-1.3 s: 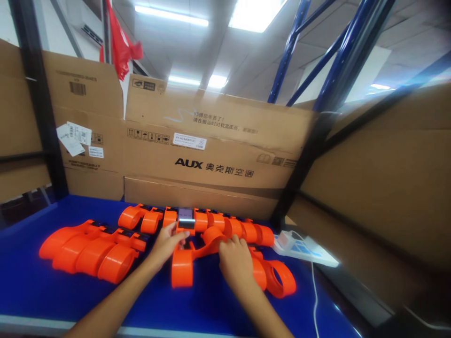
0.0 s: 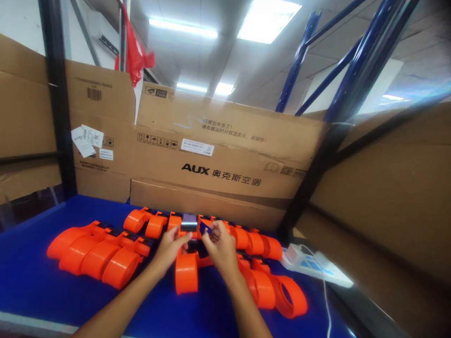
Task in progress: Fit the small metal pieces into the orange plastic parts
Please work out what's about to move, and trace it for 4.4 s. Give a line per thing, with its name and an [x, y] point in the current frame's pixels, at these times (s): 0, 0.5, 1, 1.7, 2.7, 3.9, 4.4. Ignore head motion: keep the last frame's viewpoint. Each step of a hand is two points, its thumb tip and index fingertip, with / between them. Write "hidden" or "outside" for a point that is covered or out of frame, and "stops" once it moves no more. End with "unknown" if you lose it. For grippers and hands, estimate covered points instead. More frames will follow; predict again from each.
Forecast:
orange plastic ring part with metal clip: [187, 267] [186, 265] [187, 266] [187, 267] [187, 269] [185, 278] [183, 278]
small flat dark blue piece: [205, 228] [200, 233] [199, 233] [200, 230] [198, 237] [194, 234] [194, 238]
left hand: [192, 232]/[191, 231] [190, 231]/[188, 232] [192, 233]/[190, 231] [194, 234]/[192, 231] [193, 235]/[192, 232] [198, 239]/[202, 234] [194, 236]/[199, 233]
right hand: [205, 231]/[208, 231] [200, 236]/[201, 238] [201, 237]/[200, 239] [201, 237]/[202, 241] [200, 240]/[201, 246] [198, 233]/[200, 229] [207, 230]/[201, 230]

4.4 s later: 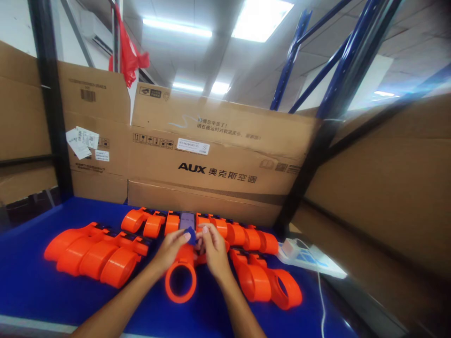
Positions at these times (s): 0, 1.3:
orange plastic ring part with metal clip: [181, 274] [175, 260]
left hand: [191, 234]/[197, 231] [171, 215]/[187, 224]
right hand: [204, 227]/[199, 228] [225, 288]/[217, 272]

